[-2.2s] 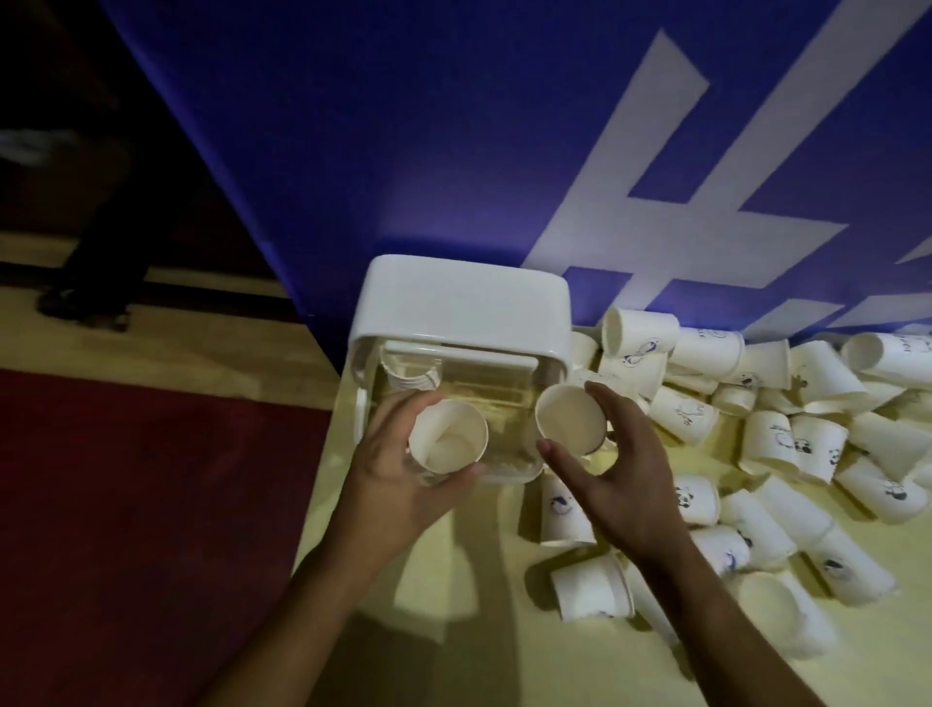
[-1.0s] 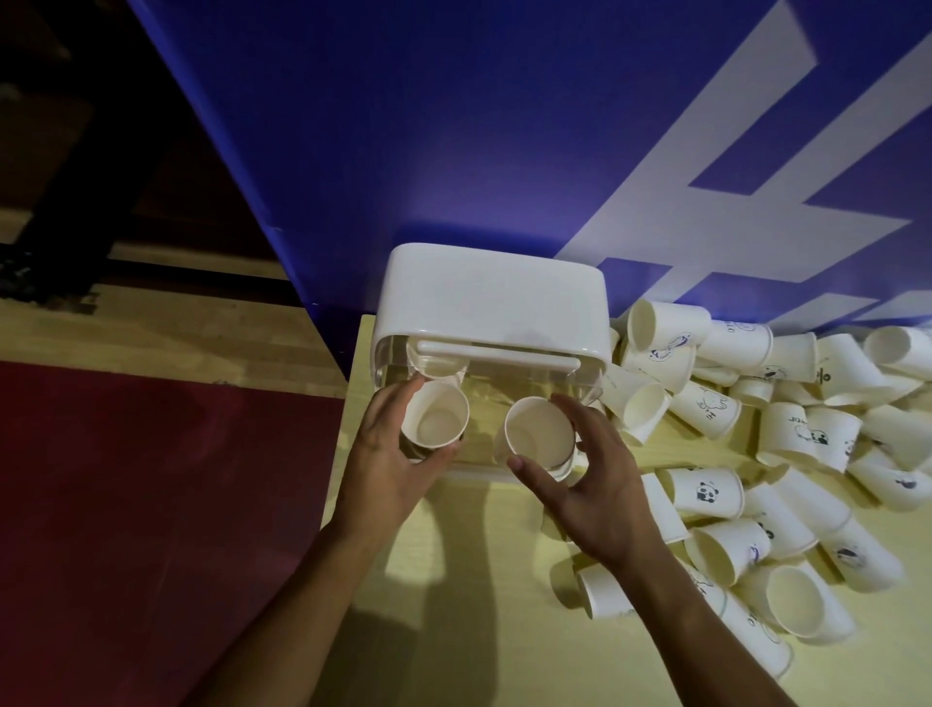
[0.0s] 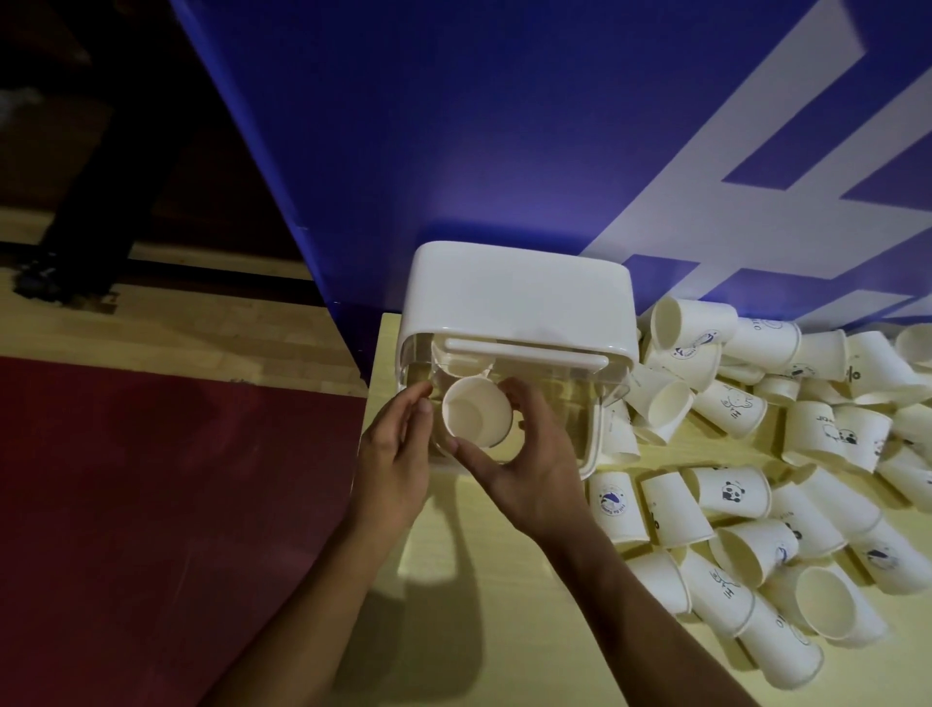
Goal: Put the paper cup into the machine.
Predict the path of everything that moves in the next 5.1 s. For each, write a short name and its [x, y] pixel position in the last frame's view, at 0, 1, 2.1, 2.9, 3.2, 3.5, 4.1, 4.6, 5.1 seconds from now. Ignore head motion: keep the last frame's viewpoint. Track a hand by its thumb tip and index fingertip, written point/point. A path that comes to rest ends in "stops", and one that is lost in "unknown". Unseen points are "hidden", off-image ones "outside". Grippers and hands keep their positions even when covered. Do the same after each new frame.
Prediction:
white paper cup: [475, 414] [461, 427] [473, 425] [473, 425] [473, 425] [473, 425] hidden hidden hidden
white paper cup with blue logo: [693, 324] [693, 324] [683, 325] [728, 334] [751, 352] [737, 377] [535, 453] [387, 450] [367, 441]
white paper cup with dark print: [880, 366] [880, 366] [880, 366] [883, 361] [903, 368] [919, 401] [704, 425] [488, 416] [467, 424]
left hand: [423, 403]/[430, 380] [451, 424]/[451, 395] [716, 333]/[671, 322] [769, 345]/[716, 314] [810, 372]/[758, 324] [813, 398]/[731, 349] [569, 472]/[532, 407] [431, 487]/[383, 420] [413, 471]/[361, 409]
right hand: [450, 441]/[494, 391] [483, 457]/[522, 392] [917, 460]/outside [883, 375]/[914, 386] [908, 369]/outside [918, 403]/outside [700, 459]/[743, 398] [478, 453]/[513, 389] [452, 445]/[484, 393]

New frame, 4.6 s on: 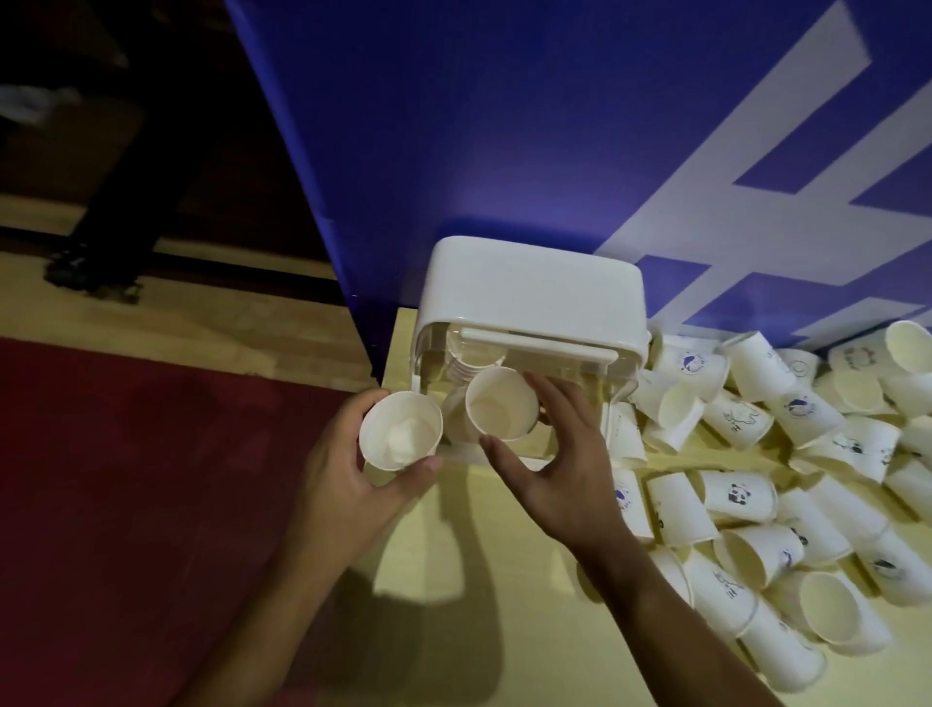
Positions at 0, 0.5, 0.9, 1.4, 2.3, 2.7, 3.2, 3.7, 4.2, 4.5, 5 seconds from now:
white paper cup with blue logo: [400, 431] [381, 422] [400, 416] [439, 402] [471, 406] [469, 415] [464, 412] stops
white paper cup with dark print: [498, 404] [477, 413] [480, 416] [480, 415] hidden hidden hidden hidden hidden hidden hidden
white paper cup with lettering: [757, 366] [757, 366] [757, 366] [757, 366] [757, 366] [757, 366] [757, 366] [757, 366] [774, 369] [782, 370] [777, 398]
left hand: [441, 466]/[399, 401] [425, 450]/[377, 390] [443, 444]/[395, 382] [468, 431]/[426, 367] [497, 429]/[475, 368] [490, 430]/[459, 372] [490, 431]/[450, 368] [752, 456]/[738, 385] [760, 380]/[806, 359] [782, 397]/[811, 355] [834, 416]/[775, 366]
right hand: [487, 438]/[523, 378] [462, 431]/[494, 383] [463, 444]/[504, 388] [451, 436]/[486, 382] [475, 433]/[499, 379] [467, 441]/[492, 388] [476, 450]/[507, 388] [774, 469]/[779, 439] [899, 484]/[907, 457] [859, 465]/[888, 428] [801, 430]/[862, 391]

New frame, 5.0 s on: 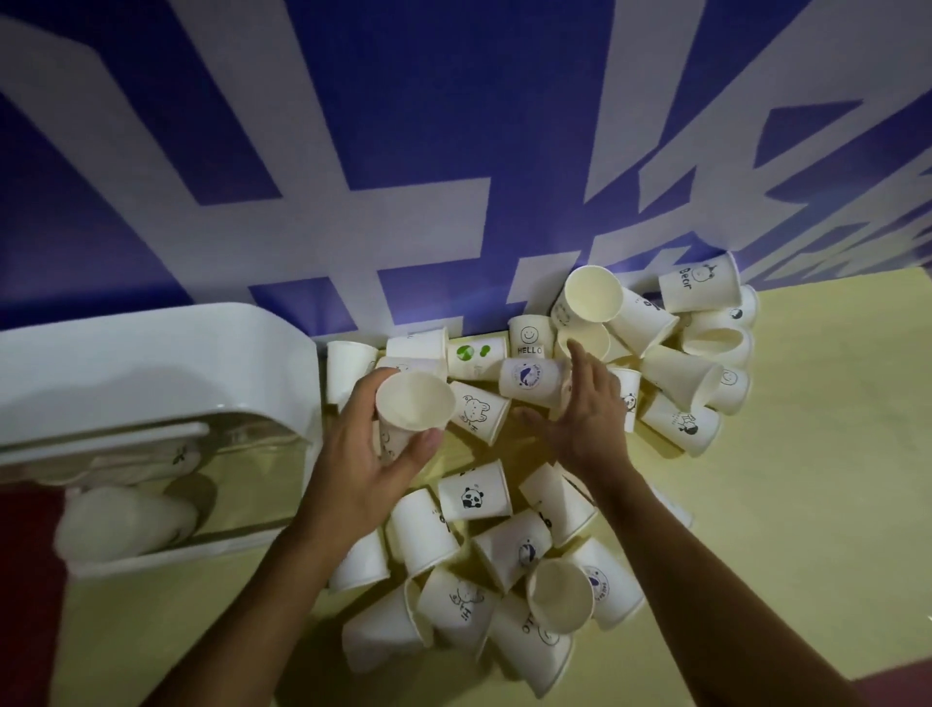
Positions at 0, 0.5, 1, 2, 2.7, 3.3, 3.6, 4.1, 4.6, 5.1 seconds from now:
white paper cup with lettering: [412, 411] [290, 474] outside outside outside outside [54, 539] [64, 536] [75, 524] [75, 524]
white paper cup with blue logo: [534, 382] [520, 401] [175, 547] [71, 530] [74, 535] hidden hidden hidden hidden hidden
white paper cup: [353, 425] [353, 425] [353, 425] [353, 425] [353, 425] [353, 425] [353, 425] [353, 425] [353, 425] [384, 431]
left hand: [438, 428]/[403, 375] [318, 516]/[272, 433] outside outside outside [16, 593]/outside [65, 573]/[29, 507] [72, 576]/[30, 506] [217, 513]/[207, 434] [385, 468]/[410, 393]
right hand: [518, 409]/[574, 347] [503, 433]/[550, 377] [103, 596]/[154, 497] [2, 580]/[52, 499] outside/[75, 491] [33, 566]/[53, 497] [71, 551]/[93, 491] [82, 553]/[118, 484] [292, 494]/[317, 431] [542, 449]/[558, 406]

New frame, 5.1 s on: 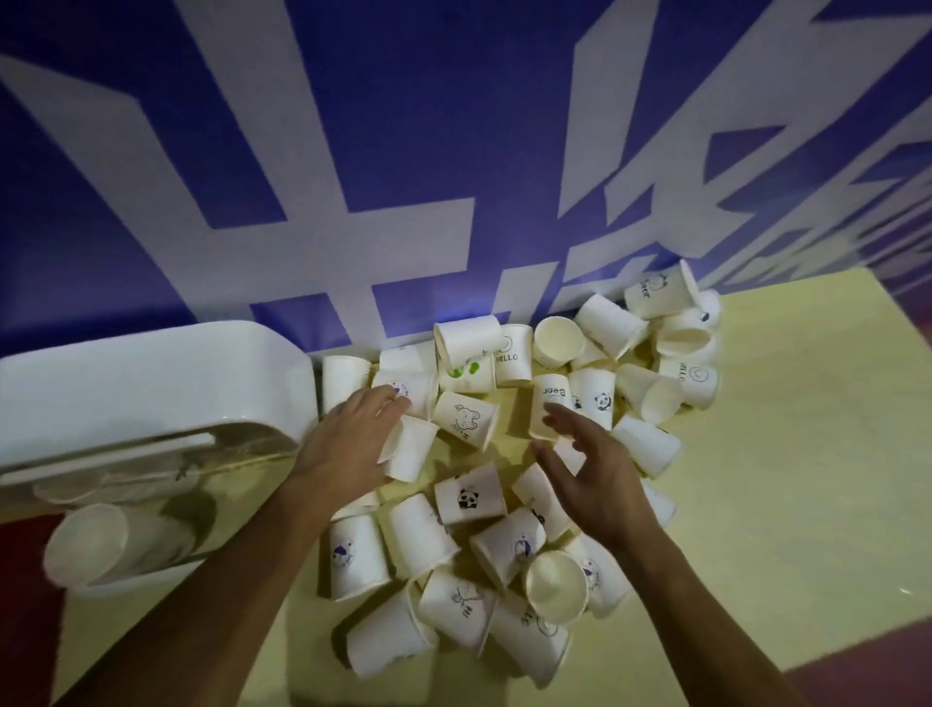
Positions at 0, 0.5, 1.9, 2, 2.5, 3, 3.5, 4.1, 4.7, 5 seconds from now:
white paper cup: [382, 437] [378, 415] outside outside outside [49, 559] hidden hidden hidden hidden
white paper cup with bear print: [469, 340] [468, 339] [169, 528] [148, 535] [141, 542] [149, 526] [78, 533] [114, 532] [123, 530] [82, 548]
left hand: [384, 473]/[404, 400] [395, 436]/[380, 379] [10, 653]/outside outside [48, 589]/[4, 519] [114, 572]/[64, 513] outside [15, 545]/[58, 519] [34, 549]/[63, 511] [4, 565]/[15, 522]
right hand: [532, 443]/[545, 403] [478, 384]/[490, 329] [77, 613]/[121, 505] [46, 621]/[97, 514] [39, 621]/[77, 520] [52, 600]/[90, 503] outside/[39, 503] [14, 605]/[79, 503] [38, 595]/[85, 500] [74, 608]/[140, 499]

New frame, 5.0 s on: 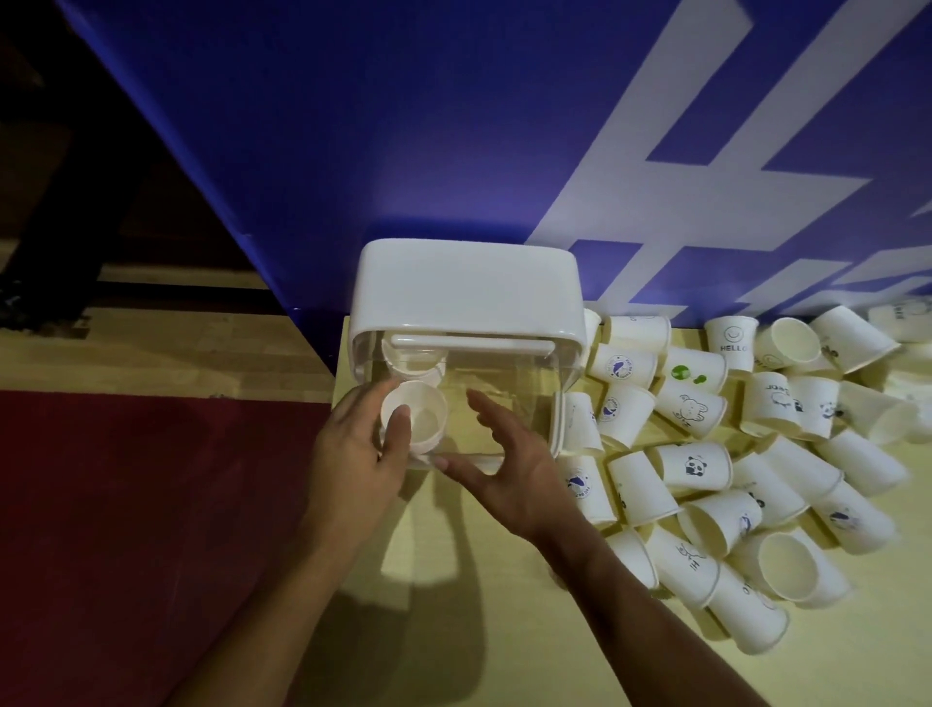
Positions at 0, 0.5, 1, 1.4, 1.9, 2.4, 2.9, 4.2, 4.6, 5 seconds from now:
white paper cup with animal drawing: [690, 407] [690, 407] [704, 409] [773, 375] [756, 371] [614, 428] [403, 418] hidden hidden hidden
white paper cup: [877, 413] [877, 413] [877, 413] [876, 413] [892, 407] [760, 408] [539, 426] [433, 400] [420, 411] [417, 414]
left hand: [401, 408]/[401, 377] [728, 401]/[714, 358] [701, 426]/[730, 390] [797, 409]/[764, 343] [797, 387]/[737, 337] [657, 455]/[601, 383] [441, 453]/[390, 381] [364, 399]/[370, 371] [380, 401]/[398, 379] [383, 410]/[396, 383]
right hand: [439, 459]/[473, 386] [757, 433]/[764, 398] [872, 429]/[876, 404] [867, 424]/[929, 411] [880, 415]/outside [774, 423]/[804, 376] [528, 453]/[560, 387] [402, 426]/[454, 359] [385, 435]/[435, 377] [384, 444]/[439, 374]

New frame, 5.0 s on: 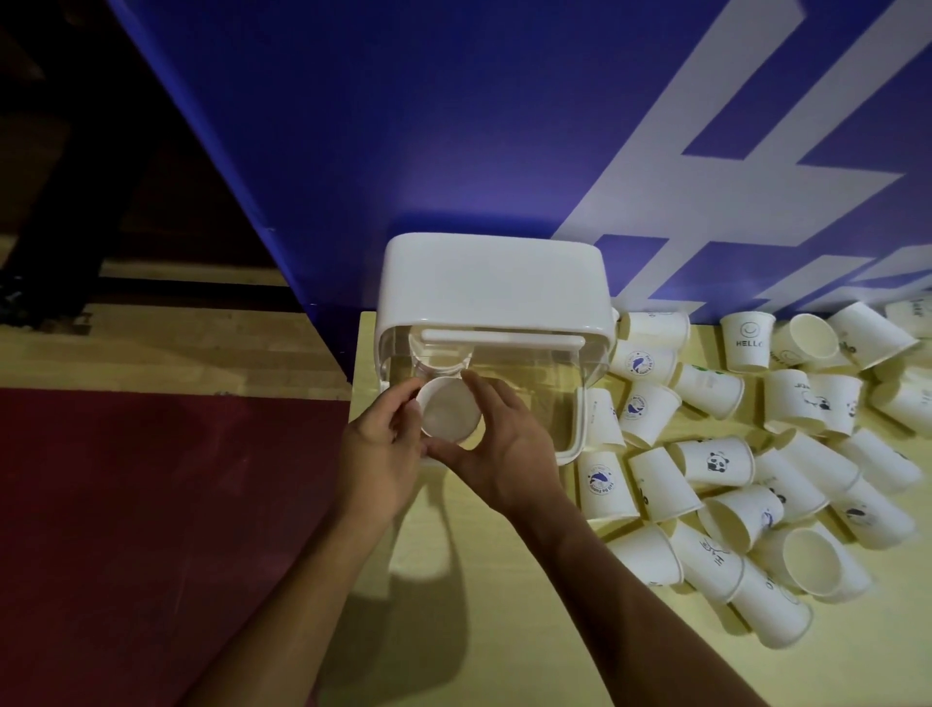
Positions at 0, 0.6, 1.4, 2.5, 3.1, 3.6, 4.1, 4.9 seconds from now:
white paper cup with cream interior: [804, 340] [804, 340] [805, 338] [801, 326] [716, 341] [695, 345] [580, 419] [538, 416]
white paper cup with black print: [871, 335] [871, 335] [871, 335] [846, 346] [815, 330] [831, 328] [772, 364] [638, 435]
left hand: [413, 405]/[425, 378] [667, 373]/[666, 347] [851, 366]/[813, 306] [865, 351]/[808, 294] [767, 371]/[708, 302] [747, 376]/[683, 300] [629, 455]/[579, 373] [563, 444]/[529, 384]
right hand: [416, 439]/[468, 369] [710, 410]/[736, 367] [929, 427]/outside [842, 348]/[874, 345] [799, 354]/[840, 321] [803, 339]/[849, 338] [746, 391]/[811, 344] [622, 462]/[662, 409]

